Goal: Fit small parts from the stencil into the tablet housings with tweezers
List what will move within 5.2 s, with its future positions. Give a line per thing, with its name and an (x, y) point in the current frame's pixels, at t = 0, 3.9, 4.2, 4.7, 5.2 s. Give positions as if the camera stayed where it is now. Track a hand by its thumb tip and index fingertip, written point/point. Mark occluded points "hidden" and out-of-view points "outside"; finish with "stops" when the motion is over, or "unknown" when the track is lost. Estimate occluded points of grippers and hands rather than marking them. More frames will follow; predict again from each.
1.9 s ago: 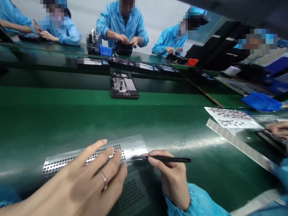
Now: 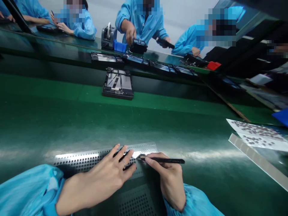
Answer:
black tweezers: (161, 160) hidden hidden outside outside
black tablet housing: (118, 83) hidden hidden (186, 126) (191, 159)

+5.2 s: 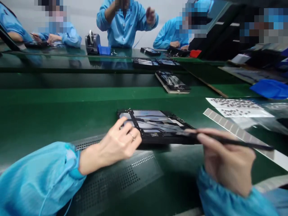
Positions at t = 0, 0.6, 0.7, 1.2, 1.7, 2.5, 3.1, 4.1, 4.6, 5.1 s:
black tweezers: (227, 141) (166, 174) (165, 174) (165, 170) (211, 154) (202, 149) (203, 149) hidden hidden (153, 142)
black tablet housing: (155, 125) (153, 132) (153, 132) (153, 131) (162, 124) (149, 118) (149, 117) (153, 123) (90, 89) (72, 78)
left hand: (137, 136)/(137, 135) (141, 158)/(142, 157) (141, 158)/(142, 158) (142, 159)/(142, 158) (130, 152)/(137, 142) (129, 149)/(137, 139) (129, 146)/(136, 139) (127, 150)/(135, 139) unknown
right hand: (194, 134)/(199, 133) (148, 173)/(147, 173) (148, 172)/(146, 173) (148, 171)/(149, 172) (176, 147)/(184, 145) (167, 142)/(173, 139) (167, 143)/(174, 137) unknown

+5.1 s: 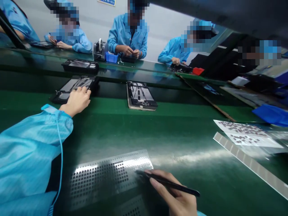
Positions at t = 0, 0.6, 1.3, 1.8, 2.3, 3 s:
black tweezers: (167, 182) (153, 173) (154, 171) (154, 112) (137, 102) (131, 101)
black tablet housing: (76, 88) (53, 87) stops
tablet housing with beige base: (141, 95) (141, 95) (141, 95) (141, 95) (119, 91) (116, 92)
left hand: (90, 97)/(89, 95) (112, 185)/(128, 177) (108, 184)/(128, 177) (109, 124)/(112, 114) (112, 109)/(111, 103) (106, 106)/(104, 104)
right hand: (151, 178)/(149, 174) (139, 171)/(138, 169) (141, 170)/(141, 170) (149, 105)/(147, 109) (134, 95)/(132, 96) (129, 94)/(126, 97)

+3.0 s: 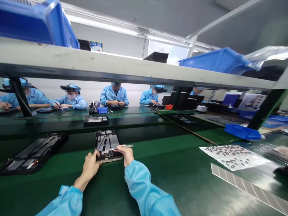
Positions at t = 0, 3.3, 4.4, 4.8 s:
black tweezers: (123, 148) hidden outside outside
tablet housing with beige base: (108, 145) (135, 205) outside outside
left hand: (101, 158)/(98, 155) outside outside outside

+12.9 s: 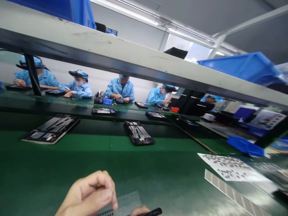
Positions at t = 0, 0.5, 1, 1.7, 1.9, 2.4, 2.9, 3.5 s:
black tweezers: hidden (144, 215) outside outside outside outside outside (138, 142)

